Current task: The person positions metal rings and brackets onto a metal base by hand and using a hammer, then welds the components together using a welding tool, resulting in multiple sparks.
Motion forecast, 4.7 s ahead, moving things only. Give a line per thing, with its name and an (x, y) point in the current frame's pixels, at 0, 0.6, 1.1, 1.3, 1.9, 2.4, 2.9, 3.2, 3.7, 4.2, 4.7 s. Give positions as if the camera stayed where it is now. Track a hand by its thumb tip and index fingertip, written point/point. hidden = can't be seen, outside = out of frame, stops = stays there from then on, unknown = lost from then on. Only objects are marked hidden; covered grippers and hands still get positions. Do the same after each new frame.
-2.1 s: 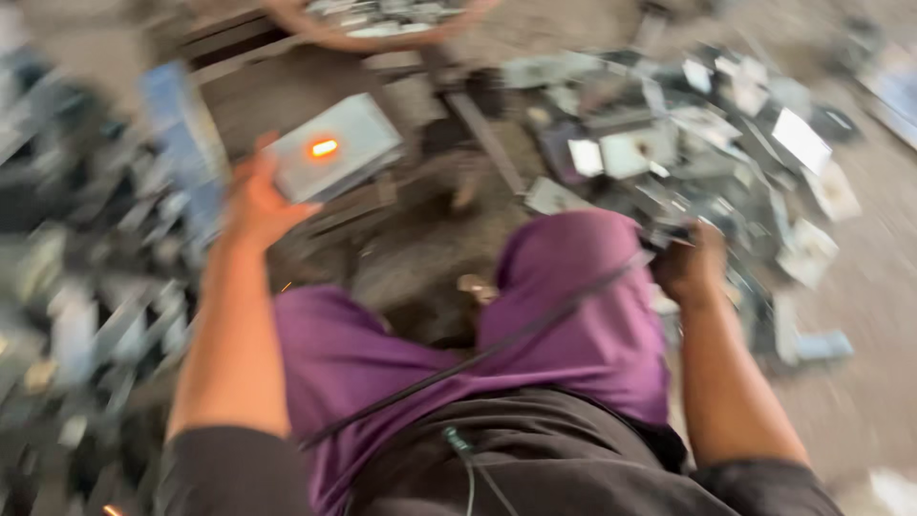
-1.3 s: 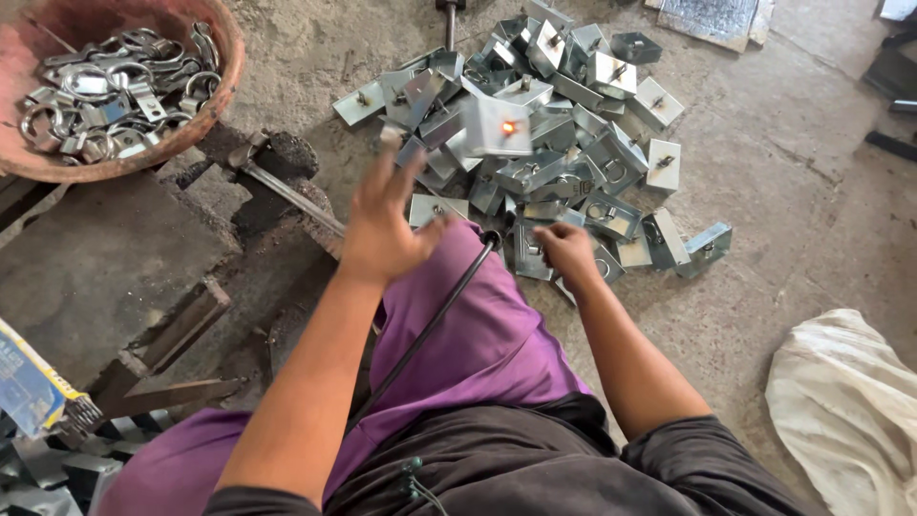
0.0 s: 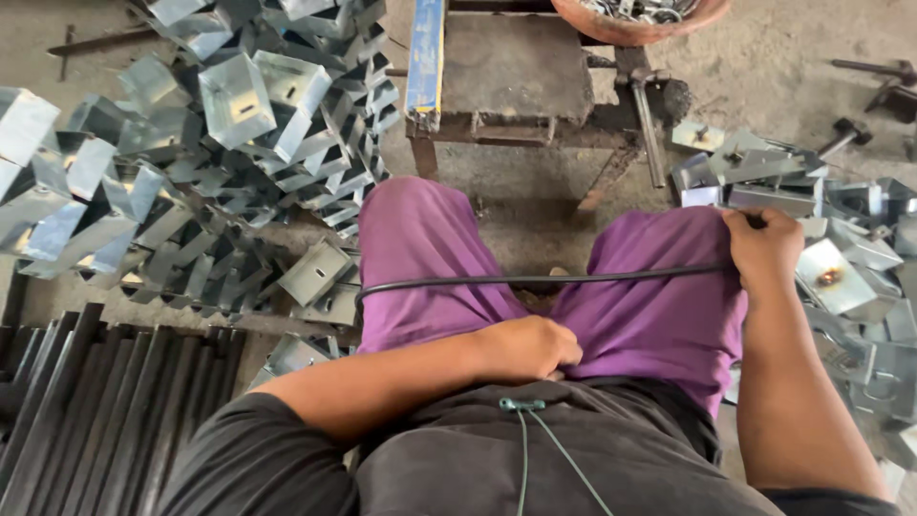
slotted metal box: (235, 100) (235, 100) (235, 100) (196, 149) (477, 164) (539, 144) (552, 134) (574, 148) (539, 151) stops
metal ring with bracket: hidden hidden hidden hidden hidden hidden hidden hidden outside (644, 83) (591, 127)
left hand: (557, 381)/(563, 366) (477, 285)/(486, 265) (200, 193)/(193, 187) (175, 148)/(178, 149) (416, 136)/(429, 133) (531, 197)/(538, 189) (724, 43)/(715, 32) outside outside (628, 12)/(632, 54) (589, 109)/(590, 108)
right hand: (729, 207)/(738, 210) (741, 205)/(739, 211) (680, 156)/(688, 153) (658, 136)/(662, 129) (626, 170)/(632, 164) (613, 176)/(619, 161) (589, 157)/(615, 126) (603, 149)/(629, 114) (678, 119)/(690, 109) (676, 114)/(644, 96) (630, 144)/(655, 111)

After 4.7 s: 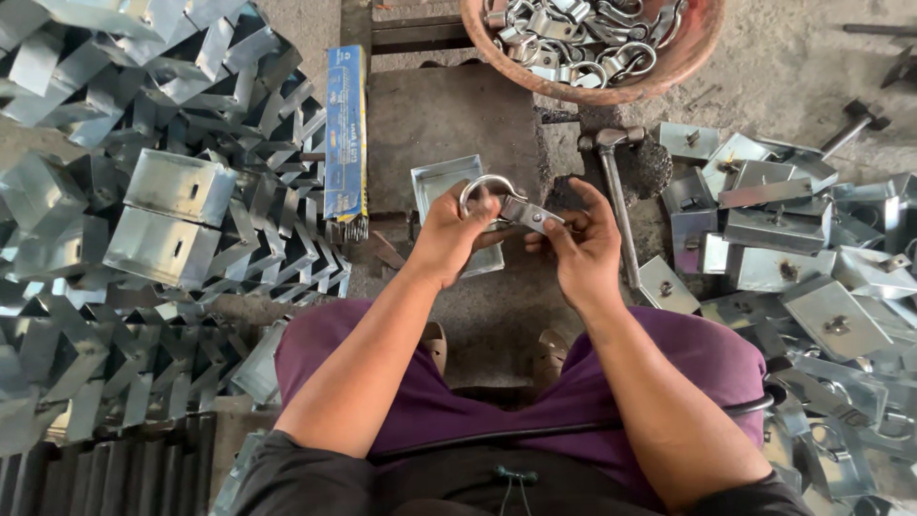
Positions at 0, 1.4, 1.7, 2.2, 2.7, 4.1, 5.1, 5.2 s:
slotted metal box: (453, 201) (465, 218) (462, 215) (476, 208) (485, 209) (455, 147) (469, 148) (468, 151)
metal ring with bracket: (506, 206) (458, 183) (457, 182) (464, 185) (469, 188) (455, 137) (464, 141) (467, 144)
ball-peen hammer: (616, 193) (719, 102) (711, 323) (705, 320) (512, 240) (634, 182) (615, 215) (615, 215)
welding electrode holder with cable: hidden hidden hidden hidden hidden hidden (820, 363) (878, 334)
left hand: (497, 196)/(503, 187) (460, 153)/(455, 149) (460, 152)/(452, 147) (451, 158)/(450, 144) (456, 161)/(444, 156) (464, 198)/(457, 183) (462, 139)/(452, 127) (462, 141)/(455, 134)
right hand: (550, 220)/(572, 180) (657, 225)/(665, 217) (566, 281)/(571, 255) (852, 289)/(775, 279) (553, 267)/(564, 248) (637, 212)/(658, 186) (833, 344)/(822, 333) (913, 310)/(900, 293)

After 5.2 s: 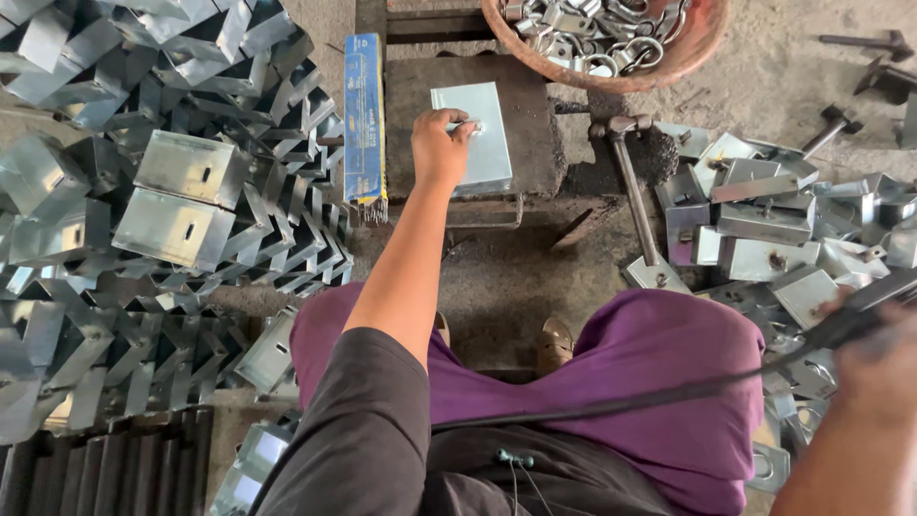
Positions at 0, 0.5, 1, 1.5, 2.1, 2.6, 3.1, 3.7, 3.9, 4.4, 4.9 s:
welding electrode holder with cable: (857, 318) (640, 205) (573, 197) (566, 195) (566, 196) (578, 199) stops
right hand: (888, 294)/(876, 279) (615, 179)/(645, 173) (540, 203)/(570, 180) (535, 202)/(562, 181) (536, 206)/(569, 192) (549, 201)/(574, 188) (548, 205)/(570, 191) (550, 200)/(576, 186) (546, 204)/(568, 191) (545, 203)/(569, 190) (551, 195)/(578, 182)

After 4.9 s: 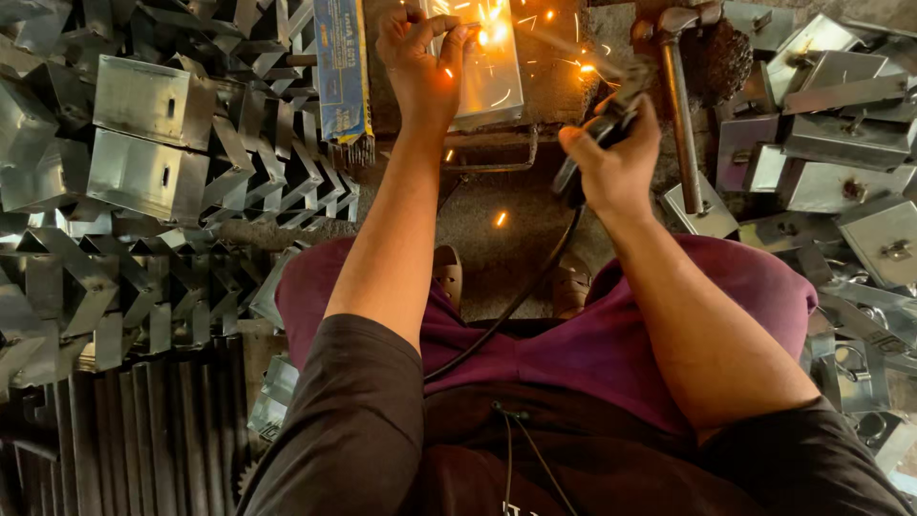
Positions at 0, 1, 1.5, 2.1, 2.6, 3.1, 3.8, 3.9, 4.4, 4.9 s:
slotted metal box: (483, 57) (473, 84) (475, 90) (496, 97) (509, 105) (483, 110) (531, 92) (557, 81) (533, 101) (517, 98)
metal ring with bracket: hidden (474, 72) (476, 71) (487, 78) (509, 99) (483, 105) (524, 135) (526, 115) (518, 125) (504, 121)
welding electrode holder with cable: (602, 132) (645, 128) (861, 105) (822, 93) (799, 100) (665, 134) (841, 308) (801, 320) hidden hidden
left hand: (468, 30)/(458, 25) (536, 140)/(429, 111) (412, 163)/(492, 146) (439, 164)/(515, 153) (455, 170)/(448, 69) (439, 187)/(397, 77) (437, 112)/(477, 110) (445, 117)/(517, 117) (450, 140)/(543, 161) (438, 124)/(503, 155)
right hand: (570, 130)/(604, 112) (625, 112)/(646, 102) outside (815, 80)/(816, 70) (776, 102)/(786, 98) (631, 157)/(661, 135) (886, 295)/(850, 284) (813, 300)/(780, 304) (719, 110)/(716, 72) (580, 49)/outside

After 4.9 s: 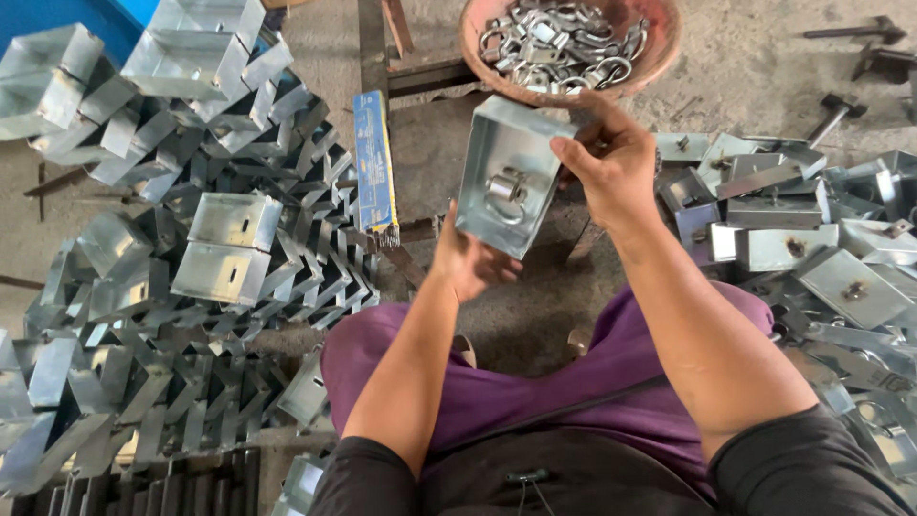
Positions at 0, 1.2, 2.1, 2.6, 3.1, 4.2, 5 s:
slotted metal box: (513, 178) (470, 148) (471, 145) (467, 148) (469, 140) (476, 163) (484, 145)
metal ring with bracket: (506, 195) (497, 151) (496, 151) (495, 151) (460, 155) (464, 174) (511, 153)
ball-peen hammer: hidden (596, 149) (543, 178) (575, 138) (632, 162) (627, 158) (617, 161)
left hand: (452, 205)/(506, 224) (468, 183)/(470, 175) (474, 181)/(472, 171) (469, 183)/(468, 177) (470, 186)/(473, 175) (488, 206)/(495, 191) (492, 184)/(483, 181)
right hand: (555, 138)/(576, 97) (598, 197)/(610, 174) (564, 210)/(569, 182) (576, 199)/(583, 169) (646, 202)/(651, 174) (631, 194)/(646, 178) (623, 196)/(636, 165)

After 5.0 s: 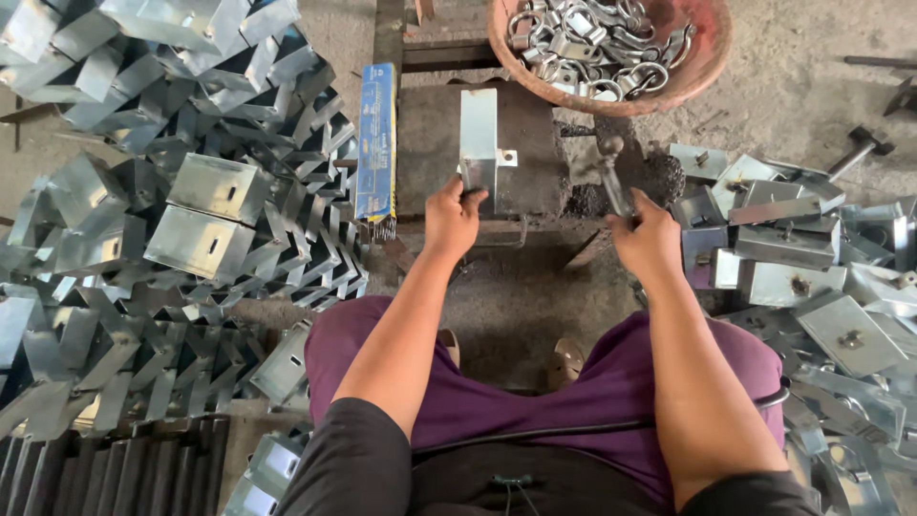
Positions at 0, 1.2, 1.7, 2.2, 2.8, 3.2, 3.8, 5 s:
slotted metal box: (480, 146) (466, 144) (483, 172) (495, 176) (525, 192) (513, 185) (524, 186) (517, 195)
metal ring with bracket: (506, 158) (493, 158) (469, 177) (477, 182) (506, 206) (501, 200) (503, 202) (497, 208)
ball-peen hammer: (612, 181) (549, 200) (675, 195) (672, 196) (711, 183) (569, 185) (573, 204) (587, 192)
left hand: (483, 187)/(475, 183) (469, 189)/(462, 180) (500, 207)/(498, 196) (462, 180)/(444, 157) (486, 212)/(472, 194) (482, 208)/(468, 192) (485, 207)/(467, 193) (477, 213)/(463, 192)
right hand: (614, 216)/(632, 186) (558, 233)/(571, 195) (664, 216)/(665, 211) (659, 210)/(661, 209) (694, 185)/(692, 178) (575, 207)/(584, 183) (574, 220)/(584, 191) (579, 217)/(588, 207)

